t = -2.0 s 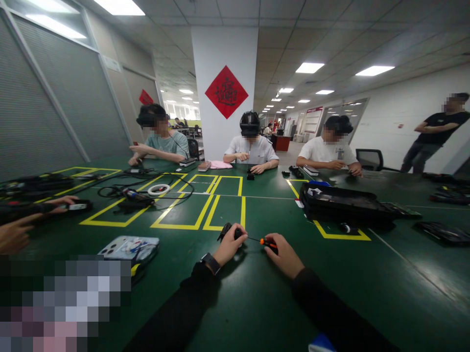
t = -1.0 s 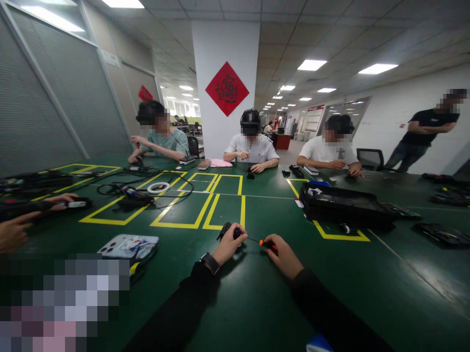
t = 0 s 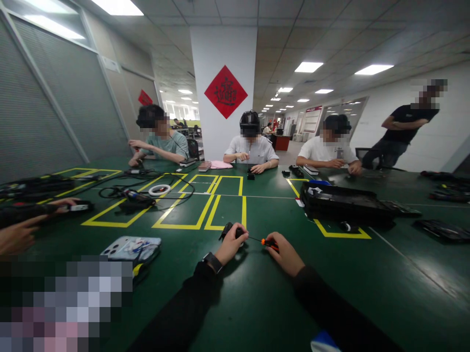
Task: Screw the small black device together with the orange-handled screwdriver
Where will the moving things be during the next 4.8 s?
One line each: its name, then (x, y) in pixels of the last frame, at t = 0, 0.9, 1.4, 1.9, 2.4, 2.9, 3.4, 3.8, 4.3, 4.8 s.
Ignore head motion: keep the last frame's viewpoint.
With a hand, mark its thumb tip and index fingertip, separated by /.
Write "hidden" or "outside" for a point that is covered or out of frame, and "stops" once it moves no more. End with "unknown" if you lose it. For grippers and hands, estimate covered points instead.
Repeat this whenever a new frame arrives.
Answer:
right hand: (269, 247)/(267, 242) (275, 236)/(285, 247) unknown

